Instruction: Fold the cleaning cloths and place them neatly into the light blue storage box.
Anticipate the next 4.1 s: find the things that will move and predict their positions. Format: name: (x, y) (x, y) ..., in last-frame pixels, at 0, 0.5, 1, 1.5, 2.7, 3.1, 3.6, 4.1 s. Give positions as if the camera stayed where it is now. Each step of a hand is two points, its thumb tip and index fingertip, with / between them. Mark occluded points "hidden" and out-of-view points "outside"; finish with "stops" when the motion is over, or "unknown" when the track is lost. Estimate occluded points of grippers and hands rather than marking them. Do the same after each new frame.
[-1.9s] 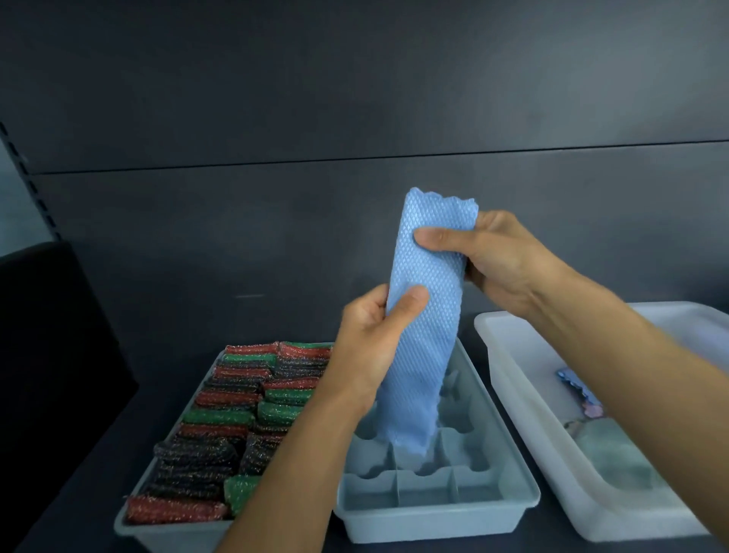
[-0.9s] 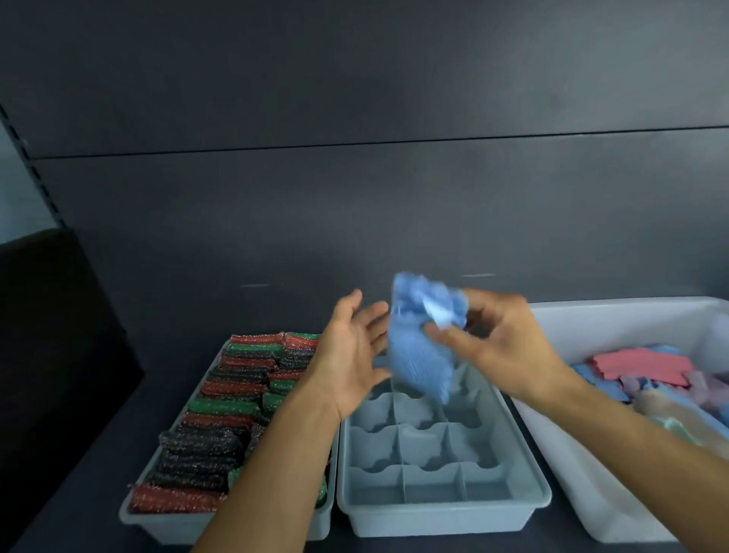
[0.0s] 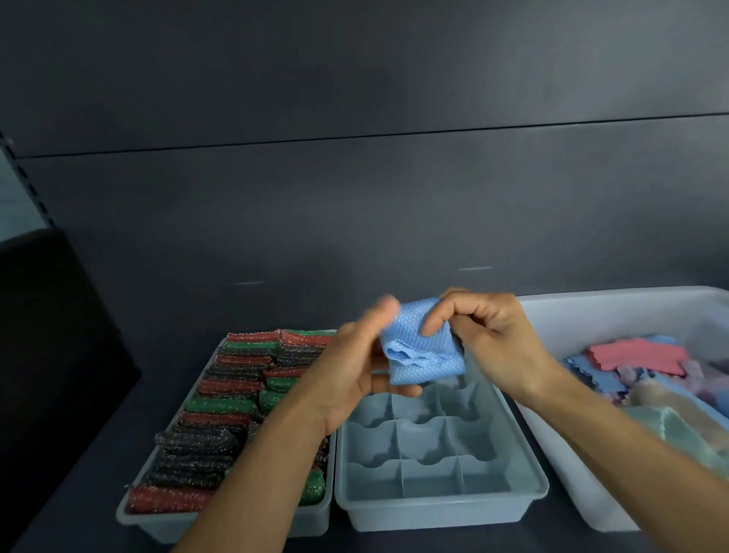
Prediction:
blue cleaning cloth: (421, 342) (428, 321) (449, 319) (449, 344) hidden hidden hidden hidden
pale green cleaning cloth: (672, 432) (672, 432) (672, 432) (672, 432) (682, 401) (691, 284) (487, 357) (431, 338)
left hand: (406, 306)/(427, 326) (411, 319)/(419, 307) (447, 328)/(449, 314) (444, 345)/(444, 339) (497, 345)/(493, 328) (538, 344)/(530, 254) (474, 264)/(469, 274) (389, 246)/(380, 258)
right hand: (452, 322)/(428, 334) (435, 325)/(429, 306) (462, 322)/(451, 297) (468, 309)/(460, 279) (617, 397)/(629, 390) (573, 264)/(545, 268) (472, 268)/(454, 264) (445, 224)/(455, 255)

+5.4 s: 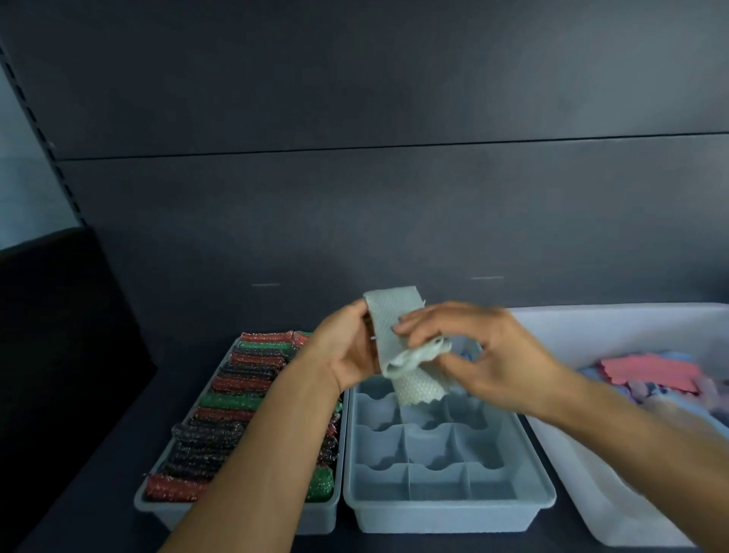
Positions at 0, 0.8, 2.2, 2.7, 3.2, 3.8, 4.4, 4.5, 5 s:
pale green cleaning cloth: (406, 342) (422, 317) (394, 339) (377, 379) (371, 385) (384, 385) stops
beige cleaning cloth: (681, 418) (681, 418) (681, 418) (681, 418) (681, 418) (673, 467) (609, 367) (580, 343) (470, 299)
left hand: (382, 298)/(405, 310) (382, 281)/(435, 323) (376, 339)/(383, 336) (368, 372)/(377, 359) (365, 378)/(372, 355) (570, 396)/(569, 373) (568, 361)/(557, 328) (567, 329)/(549, 299) (483, 245)/(475, 242)
right hand: (424, 356)/(403, 348) (424, 298)/(423, 300) (403, 325)/(389, 336) (388, 383)/(385, 374) (381, 384)/(380, 379) (625, 437)/(601, 424) (591, 326)/(624, 342) (574, 289)/(597, 311) (529, 192)/(486, 214)

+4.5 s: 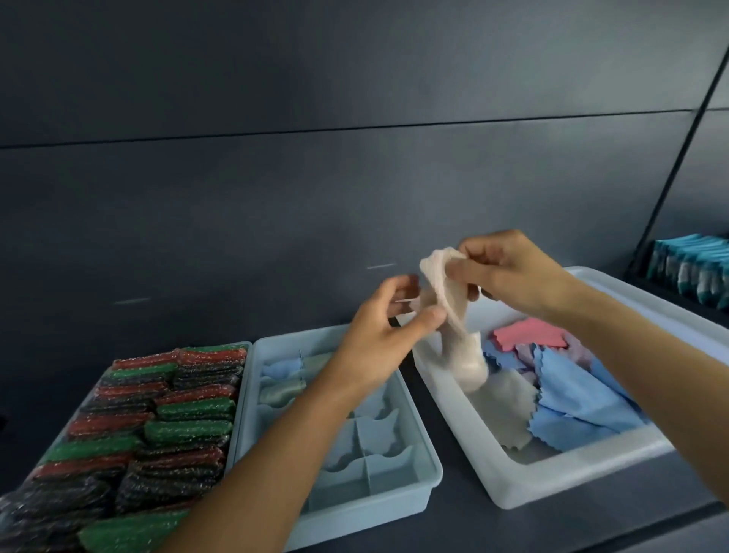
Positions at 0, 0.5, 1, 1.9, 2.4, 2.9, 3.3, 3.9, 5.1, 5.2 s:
beige cleaning cloth: (454, 319) (332, 291) (311, 302) (278, 342) (297, 301) (313, 246) (308, 273) (283, 342) (298, 338) (294, 340)
left hand: (442, 308)/(427, 279) (343, 232)/(341, 229) (275, 252)/(276, 230) (287, 252)/(281, 256) (347, 315)/(295, 242) (265, 337)/(269, 309) (320, 285)/(325, 305) (273, 283)/(297, 298) (290, 337)/(297, 331) (286, 334)/(291, 326)
right hand: (448, 267)/(469, 286) (382, 172)/(345, 198) (342, 218)/(319, 217) (295, 247)/(328, 296) (299, 218)/(317, 238) (307, 141)/(319, 156) (301, 163)/(301, 163) (298, 388)/(287, 349) (331, 301)/(302, 289) (311, 309)/(300, 303)

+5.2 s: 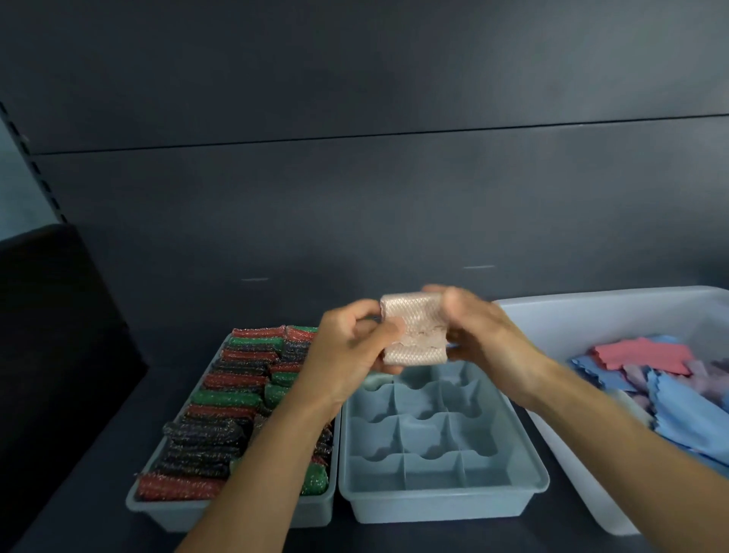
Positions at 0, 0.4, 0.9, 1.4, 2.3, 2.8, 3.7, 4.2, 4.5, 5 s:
beige cleaning cloth: (413, 330) (414, 328) (409, 344) (403, 373) (419, 372) stops
gray cleaning cloth: (633, 408) (633, 408) (633, 408) (633, 408) (604, 427) (602, 289) (472, 245) (475, 247) (461, 270) (463, 322)
left hand: (401, 324)/(404, 317) (391, 329)/(409, 316) (393, 361)/(403, 343) (373, 380)/(378, 373) (525, 364)/(527, 352) (568, 278)/(527, 232) (405, 167)/(393, 160) (459, 191)/(460, 191) (433, 220)/(452, 219) (422, 224)/(412, 233)
right hand: (433, 302)/(414, 296) (432, 331)/(418, 315) (420, 361)/(420, 349) (412, 378)/(410, 369) (593, 414)/(589, 404) (585, 264)/(553, 264) (493, 159)/(472, 153) (434, 243)/(417, 235) (456, 234)/(466, 150) (463, 233)/(486, 235)

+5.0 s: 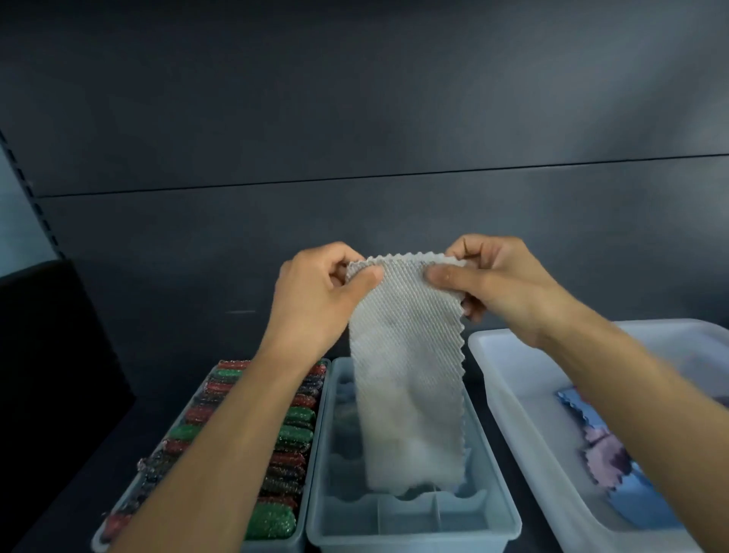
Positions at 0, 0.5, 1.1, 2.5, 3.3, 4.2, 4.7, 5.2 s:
gray cleaning cloth: (408, 367) (389, 334) (403, 328) (400, 364) (411, 356) (437, 395) (446, 408) (447, 407)
lilac cleaning cloth: (606, 458) (606, 458) (606, 458) (606, 458) (606, 458) (606, 458) (606, 458) (596, 434)
left hand: (384, 267)/(375, 275) (409, 264)/(400, 243) (416, 341)/(419, 349) (394, 350)/(399, 338) (400, 357)/(406, 341) (436, 405)/(438, 391) (444, 406)/(436, 401) (465, 380)/(470, 372)
right hand: (423, 275)/(445, 277) (422, 223)/(396, 249) (396, 260)/(390, 249) (412, 350)/(399, 343) (421, 358)/(408, 340) (464, 362)/(444, 346) (513, 348)/(501, 346) (584, 428)/(593, 422)

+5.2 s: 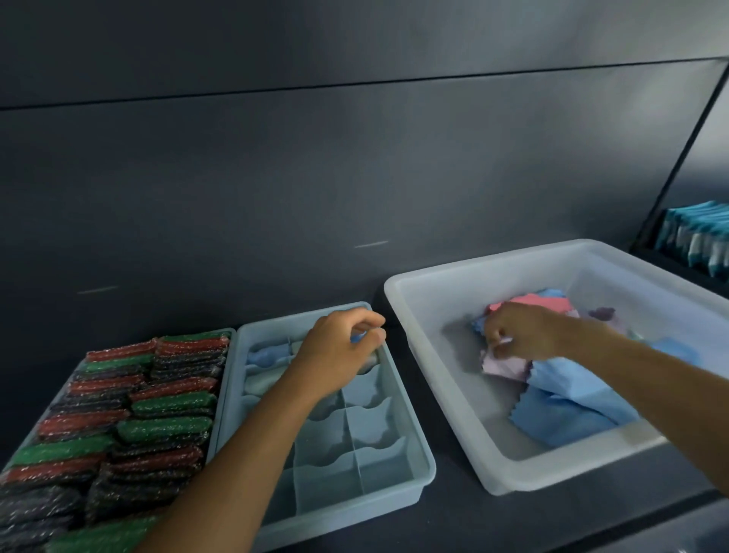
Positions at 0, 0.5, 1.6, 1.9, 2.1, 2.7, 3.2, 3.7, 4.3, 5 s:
gray cleaning cloth: (360, 365) (343, 377) (343, 377) (343, 377) (343, 377) (343, 377) (343, 377) (343, 377) hidden hidden
lilac cleaning cloth: (506, 361) (452, 289) hidden (252, 418) (229, 389) (251, 370) (172, 390) (219, 282) (235, 366) (236, 335)
left hand: (380, 330)/(386, 321) (432, 233)/(426, 225) (273, 179)/(292, 185) (364, 283)/(325, 221) (293, 247)/(302, 226) (265, 219)/(246, 265) (255, 197)/(282, 233) (301, 301)/(325, 311) (251, 277)/(300, 288) (252, 272)/(319, 297)
right hand: (496, 355)/(503, 349) (434, 206)/(450, 206) (327, 237)/(324, 218) (322, 197)/(321, 209) (332, 195)/(311, 218) (338, 221)/(338, 230) (276, 225)/(302, 272) (296, 141)/(277, 146) (320, 352)/(282, 346) (301, 298)/(309, 305)

